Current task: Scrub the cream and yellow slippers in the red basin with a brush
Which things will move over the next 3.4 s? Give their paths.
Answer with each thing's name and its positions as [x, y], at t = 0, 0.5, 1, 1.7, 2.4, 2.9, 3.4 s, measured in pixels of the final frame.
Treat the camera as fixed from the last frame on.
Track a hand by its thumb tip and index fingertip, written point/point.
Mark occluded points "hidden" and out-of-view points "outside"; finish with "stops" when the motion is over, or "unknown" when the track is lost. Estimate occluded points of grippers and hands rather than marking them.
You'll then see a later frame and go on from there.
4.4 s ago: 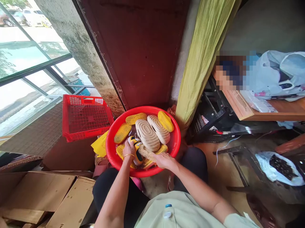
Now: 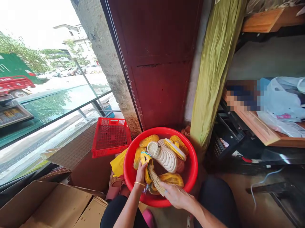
cream bristle scrub brush: [158, 164] [151, 173] [163, 174] [161, 152] [153, 164] [173, 170] [189, 164]
yellow slipper with teal insole: [146, 165] [145, 167] [142, 162] [144, 159] [147, 156] [143, 157] [174, 148]
left hand: [148, 163]/[148, 159] [145, 164]/[144, 159] [143, 158]/[143, 156] unknown

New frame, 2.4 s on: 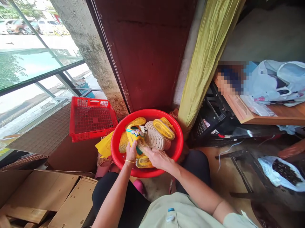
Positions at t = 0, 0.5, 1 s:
cream bristle scrub brush: [142, 144] [162, 148] [176, 142]
yellow slipper with teal insole: [135, 137] [131, 139] [163, 128]
left hand: [136, 140]/[137, 138] [127, 135]/[129, 135] [160, 133]/[156, 127]
right hand: [149, 156]/[143, 148] [171, 156]/[167, 147] [176, 151]/[175, 145]

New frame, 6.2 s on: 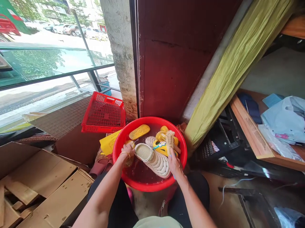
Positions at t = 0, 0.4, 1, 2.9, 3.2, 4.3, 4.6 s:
cream bristle scrub brush: [170, 143] [172, 145] [173, 146] [146, 161] [148, 150] [144, 155] [148, 155]
yellow slipper with green dinosaur: [129, 154] [128, 155] [128, 136] hidden [144, 144] [137, 139] [134, 138]
left hand: [134, 150]/[131, 147] [135, 156]/[134, 144] [130, 146]/[129, 134] unknown
right hand: [170, 157]/[170, 147] [171, 158]/[173, 149] [171, 160]/[172, 150] [153, 175]/[148, 164] [147, 154]/[145, 149] [148, 164]/[143, 158] [156, 166]/[150, 157]

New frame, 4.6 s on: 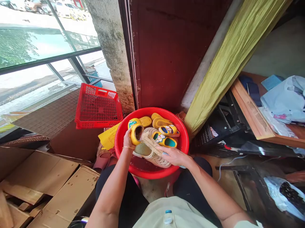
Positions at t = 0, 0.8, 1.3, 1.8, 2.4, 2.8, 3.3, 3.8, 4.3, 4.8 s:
cream bristle scrub brush: [152, 146] [151, 147] [156, 144] [167, 129] [174, 114] [174, 114] [177, 116] [182, 116] [182, 109] [166, 116]
yellow slipper with green dinosaur: [136, 130] [142, 137] [143, 134] [140, 123] [163, 124] [163, 122] [165, 125] [168, 123] [171, 125] [168, 128]
left hand: [132, 128]/[136, 127] [141, 133]/[145, 134] [143, 134]/[138, 127] [134, 127]/[140, 125] [160, 137]/[157, 125] [162, 136]/[158, 125] [163, 135]/[159, 126] [166, 135]/[160, 126] [157, 131]/[153, 125] [141, 135]/[136, 126]
right hand: [162, 156]/[155, 148] [164, 155]/[155, 151] [166, 152]/[160, 146] [174, 144]/[170, 135] [169, 127]/[165, 120] [165, 129]/[167, 122] [165, 130]/[168, 129] [170, 129]/[172, 130] [173, 129]/[175, 123] [172, 128]/[172, 120]

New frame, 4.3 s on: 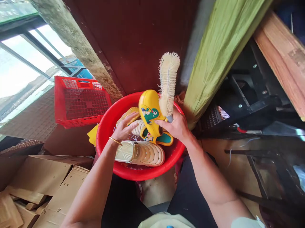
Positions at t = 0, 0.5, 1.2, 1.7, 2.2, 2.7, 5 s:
cream bristle scrub brush: [168, 87] [150, 101] [138, 106] [137, 111] [135, 110] [126, 117] [152, 115]
yellow slipper with teal insole: [128, 117] [129, 117] [117, 124] [121, 133] [115, 128] [112, 126] [124, 124]
left hand: [138, 123]/[135, 116] [130, 128]/[124, 118] [111, 128]/[119, 129] [118, 140]/[119, 132] [105, 133]/[114, 130] [104, 130]/[114, 127] [121, 134]/[120, 128]
right hand: [156, 120]/[160, 110] [160, 117]/[160, 106] [149, 125]/[148, 110] [151, 131]/[140, 121] [149, 129]/[140, 118] [145, 134]/[136, 124] [160, 130]/[156, 118]

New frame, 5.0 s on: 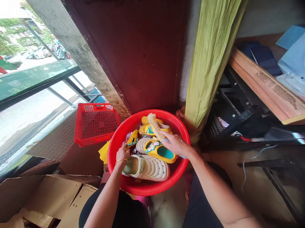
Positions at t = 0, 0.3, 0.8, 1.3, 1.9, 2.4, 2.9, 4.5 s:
cream bristle scrub brush: [156, 129] [155, 131] [152, 142] [156, 133] [152, 137] [146, 135] [156, 143] [132, 148]
cream clog slipper: [143, 145] [143, 145] [141, 143] [138, 140] [134, 137] [129, 137] [123, 137] [139, 146]
left hand: [129, 149]/[128, 144] [133, 142]/[129, 138] unknown
right hand: [164, 141]/[160, 131] [163, 144]/[159, 133] [164, 152]/[155, 143] [164, 147]/[159, 137] [162, 148]/[157, 139] [154, 152]/[151, 135] [164, 153]/[159, 149] [146, 159]/[137, 153]

